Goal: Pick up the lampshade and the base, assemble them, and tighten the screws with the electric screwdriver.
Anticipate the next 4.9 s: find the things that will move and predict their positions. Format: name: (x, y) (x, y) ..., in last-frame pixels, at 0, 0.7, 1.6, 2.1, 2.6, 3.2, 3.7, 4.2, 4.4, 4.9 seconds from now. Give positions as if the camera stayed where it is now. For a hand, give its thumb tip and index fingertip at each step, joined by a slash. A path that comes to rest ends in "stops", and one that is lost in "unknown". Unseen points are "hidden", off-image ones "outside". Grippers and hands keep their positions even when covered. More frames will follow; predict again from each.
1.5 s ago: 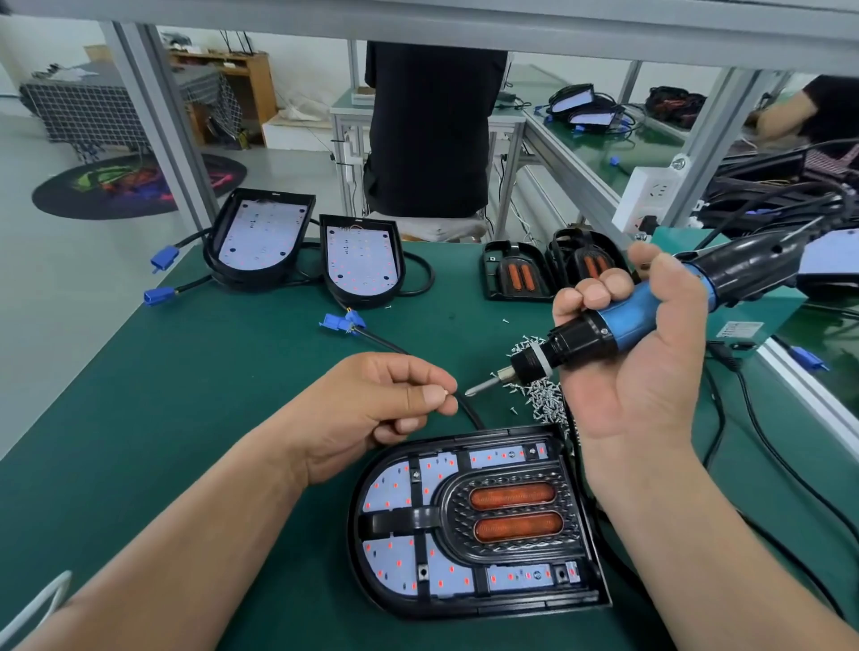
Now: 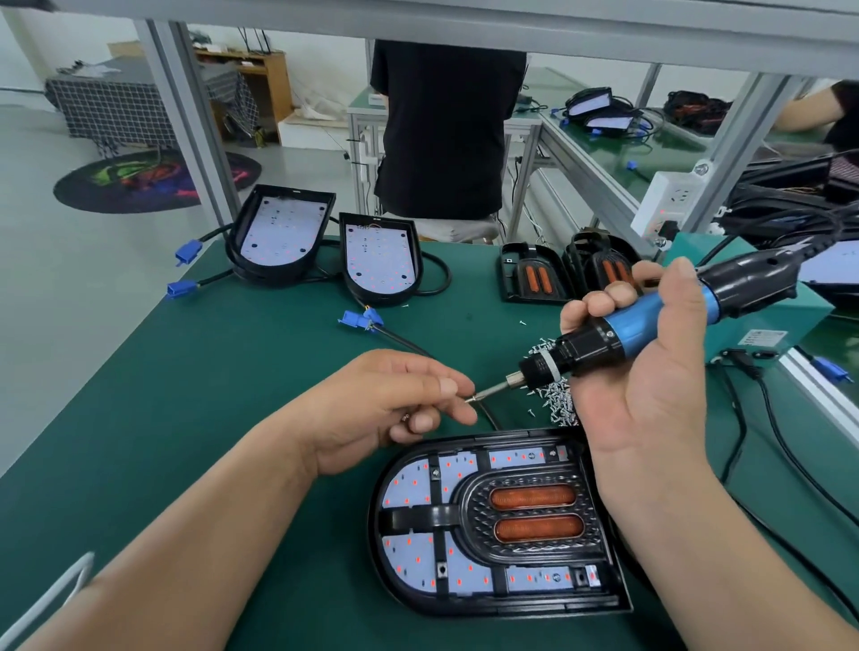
blue and black electric screwdriver: (642, 322) (617, 343) (545, 393) (541, 384) (562, 376) (654, 328) (656, 327) (664, 321) (656, 324) (646, 327)
assembled black lamp with orange strips: (499, 521) (495, 510) (483, 517) (479, 528) (484, 523) (498, 523) stops
small silver screw: (470, 400) (457, 513) (445, 561) (445, 568) stops
left hand: (453, 398)/(466, 395) (448, 448)/(447, 445) (447, 450)/(440, 456) (449, 452)/(442, 457) (451, 450)/(440, 453) (426, 398)/(448, 398) (438, 377)/(464, 378) (452, 396)/(469, 386) (458, 393)/(471, 387) (461, 405)/(475, 396)
right hand: (664, 263)/(635, 279) (609, 283)/(575, 275) (509, 398)/(467, 361) (486, 409)/(472, 384) (529, 386)/(477, 337) (657, 274)/(632, 262) (655, 272)/(647, 269) (673, 263)/(661, 265) (667, 264)/(654, 268) (662, 266)/(646, 270)

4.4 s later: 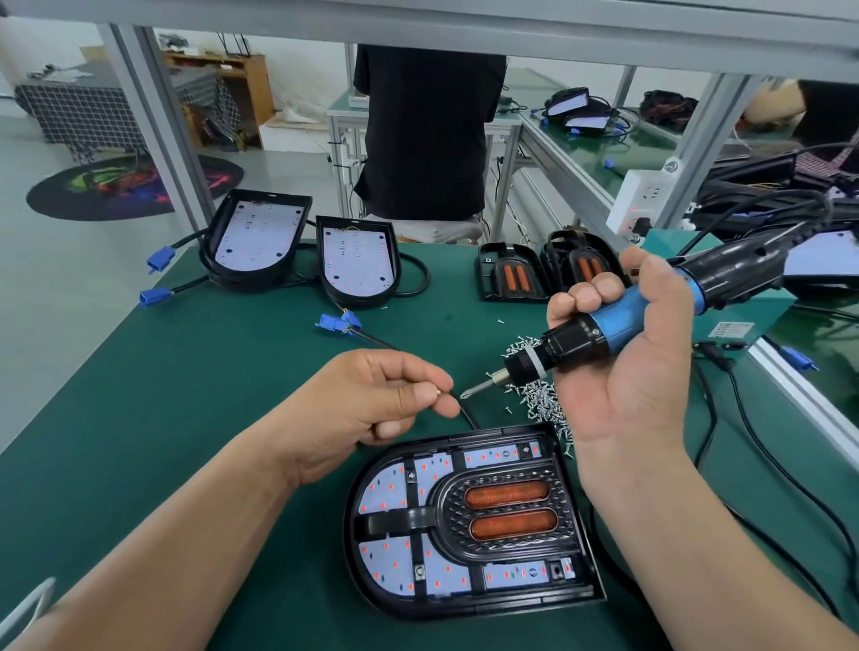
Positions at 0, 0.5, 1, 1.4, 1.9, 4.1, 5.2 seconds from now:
blue and black electric screwdriver: (621, 319) (612, 322) (599, 321) (594, 321) (640, 314) hidden (777, 328)
small silver screw: (439, 392) (450, 400) (450, 404) (450, 407) (470, 406) hidden hidden
left hand: (432, 393)/(446, 387) (436, 405)/(450, 396) (438, 410)/(448, 400) (441, 411)/(451, 398) (447, 422)/(454, 426) unknown
right hand: (630, 260)/(618, 264) (625, 262)/(610, 266) (611, 262)/(599, 270) (607, 261)/(593, 275) (657, 253)/(632, 268) unknown

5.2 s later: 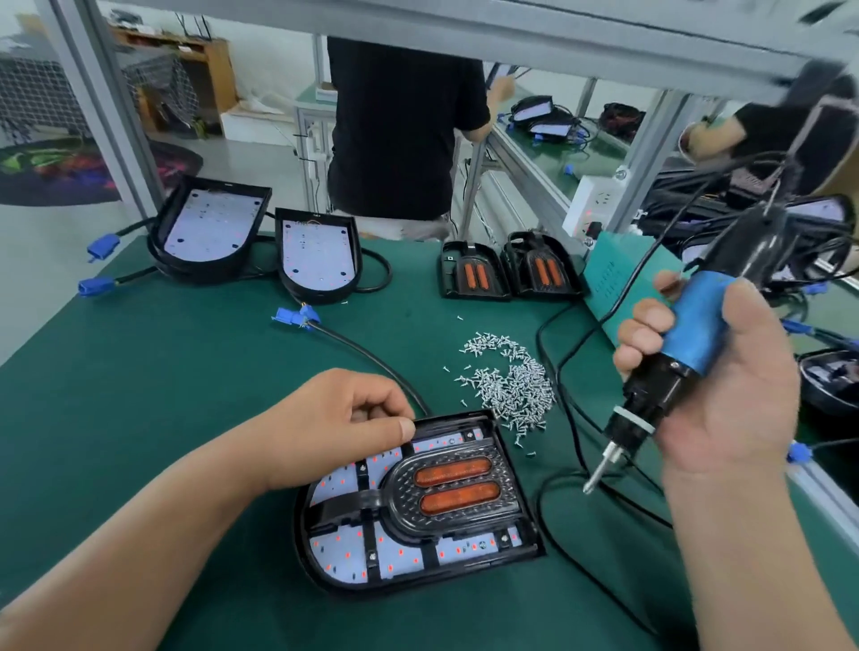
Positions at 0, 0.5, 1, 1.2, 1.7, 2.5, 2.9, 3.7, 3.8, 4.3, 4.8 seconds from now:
blue and black electric screwdriver: (698, 322) (665, 360) (628, 384) (632, 381) (630, 378) (641, 391) stops
assembled black lamp with orange strips: (419, 499) (418, 498) (417, 496) (419, 496) (418, 495) (424, 495) (412, 485) (434, 409) (431, 395) (352, 296) (388, 302)
left hand: (410, 428)/(407, 436) (413, 426)/(405, 435) (412, 428)/(400, 439) (413, 439)/(399, 442) (411, 440)/(398, 441) (396, 444)/(377, 447) (398, 422)/(401, 368) (392, 373)/(345, 392) (383, 367)/(348, 392) (323, 334)/(303, 354) (346, 326)/(317, 362)
right hand: (721, 290)/(660, 290) (636, 363)/(649, 369) (604, 393)/(638, 378) (607, 384)/(636, 359) (598, 375)/(624, 343) (393, 391)/(401, 368) (409, 378)/(404, 371) (515, 274)/(465, 298) (523, 270)/(466, 302) (459, 287)/(376, 324) (399, 356)/(389, 335)

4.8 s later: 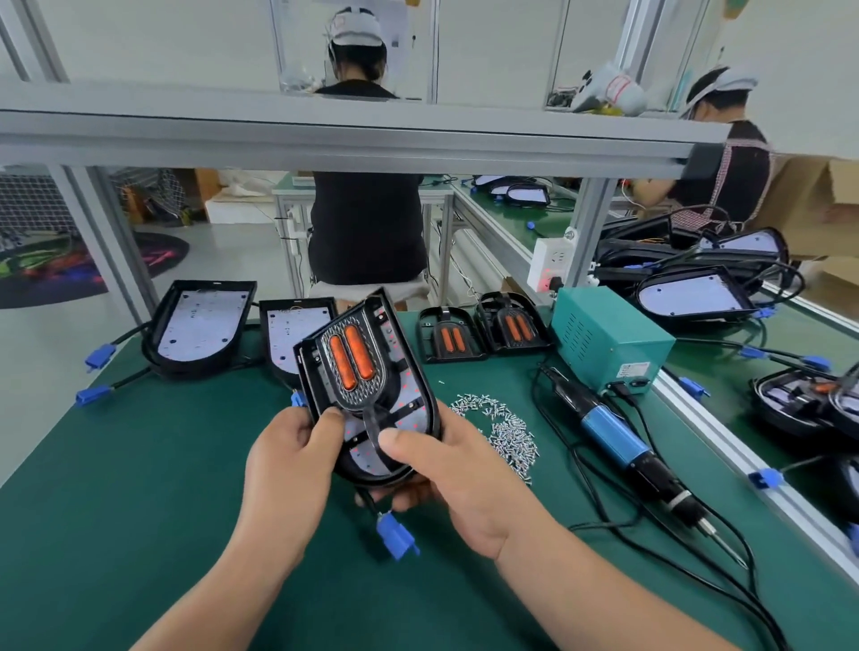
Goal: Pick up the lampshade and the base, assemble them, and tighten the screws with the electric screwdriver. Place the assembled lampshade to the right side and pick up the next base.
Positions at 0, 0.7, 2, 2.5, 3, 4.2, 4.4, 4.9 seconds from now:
assembled black lamp with orange strips: (368, 387) (653, 359) outside outside outside hidden hidden hidden
black lamp base with white LED board: (293, 336) (293, 336) (293, 336) (293, 336) (293, 336) (303, 343) (308, 370) (319, 415)
left hand: (332, 412)/(308, 449) (346, 432)/(365, 436) (348, 436)/(365, 433) (354, 430)/(371, 435) (351, 431)/(371, 434) (288, 415)/(305, 416) (258, 399)/(258, 402) (243, 423)/(250, 438)
right hand: (382, 438)/(371, 418) (632, 414)/(611, 389) outside outside (823, 432)/(792, 406) (339, 362)/(343, 360) (337, 394)/(355, 399) (435, 331)/(456, 335)

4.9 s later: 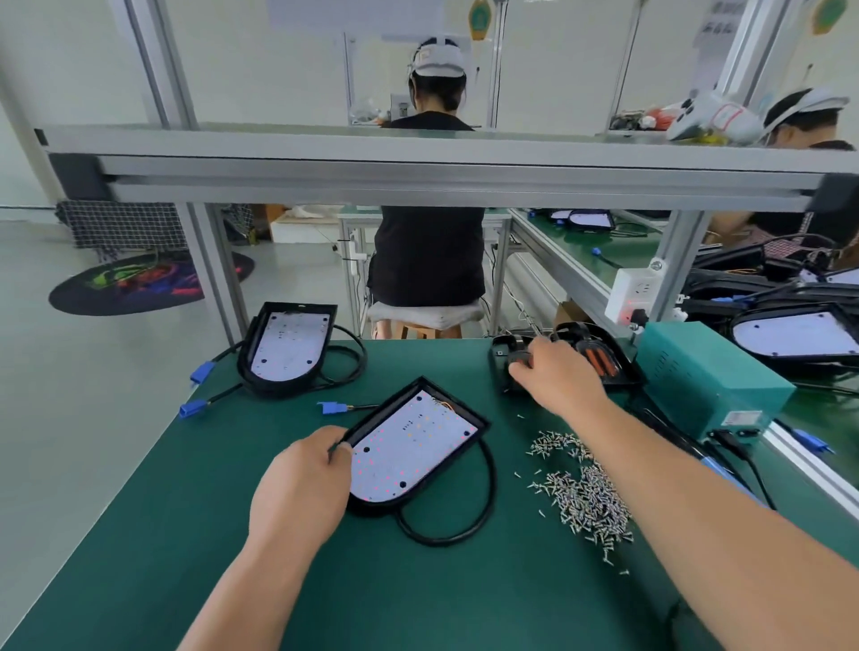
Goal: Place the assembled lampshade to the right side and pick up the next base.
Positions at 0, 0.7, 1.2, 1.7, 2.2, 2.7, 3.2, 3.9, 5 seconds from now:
black lamp base with white LED board: (407, 446) (418, 514) (438, 550) (443, 552) (446, 551) (451, 555) (457, 551) (493, 555) (466, 568)
black lampshade with orange strips: (521, 362) (469, 376) (454, 534) (455, 536) (462, 536) (467, 541) (470, 537) (503, 542) (480, 544)
left hand: (332, 448)/(338, 464) (362, 469)/(379, 467) (391, 457)/(386, 514) (410, 483)/(386, 519) (414, 465)/(376, 521) (422, 482)/(397, 525) (427, 492)/(421, 515) (423, 540)/(428, 542) (363, 450)/(374, 433)
right hand: (515, 363)/(536, 368) (495, 417)/(484, 369) (499, 564)/(454, 496) (505, 567)/(471, 507) (514, 571)/(473, 507) (520, 580)/(477, 508) (531, 487)/(518, 444) (517, 522)/(520, 480) (653, 424)/(677, 436)

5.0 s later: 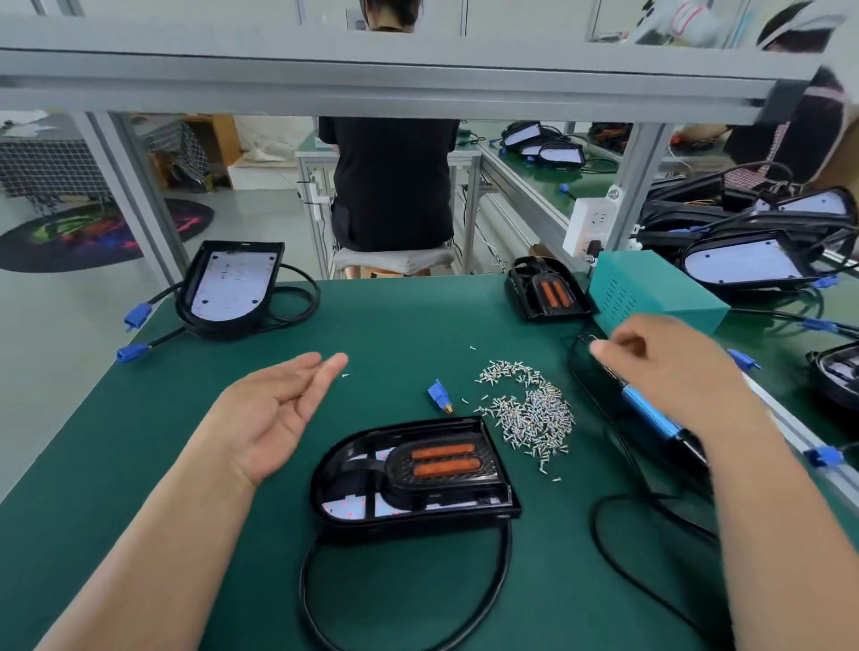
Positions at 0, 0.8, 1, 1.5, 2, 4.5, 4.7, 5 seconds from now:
blue and black electric screwdriver: (651, 413) (654, 404) (652, 402) (648, 398) (649, 342) hidden (614, 358) (582, 355)
small silver screw: (345, 375) hidden hidden hidden hidden (467, 430) (464, 430) (444, 417)
left hand: (309, 384)/(321, 368) (349, 366)/(348, 375) (333, 368)/(326, 377) (341, 368)/(348, 378) (374, 388)/(380, 395) (459, 437)/(466, 426) (457, 438)/(463, 423) (437, 428)/(441, 411)
right hand: (592, 345)/(614, 356) (615, 404)/(637, 385) (614, 405)/(636, 386) (617, 393)/(631, 386) (645, 312)/(622, 311) unknown

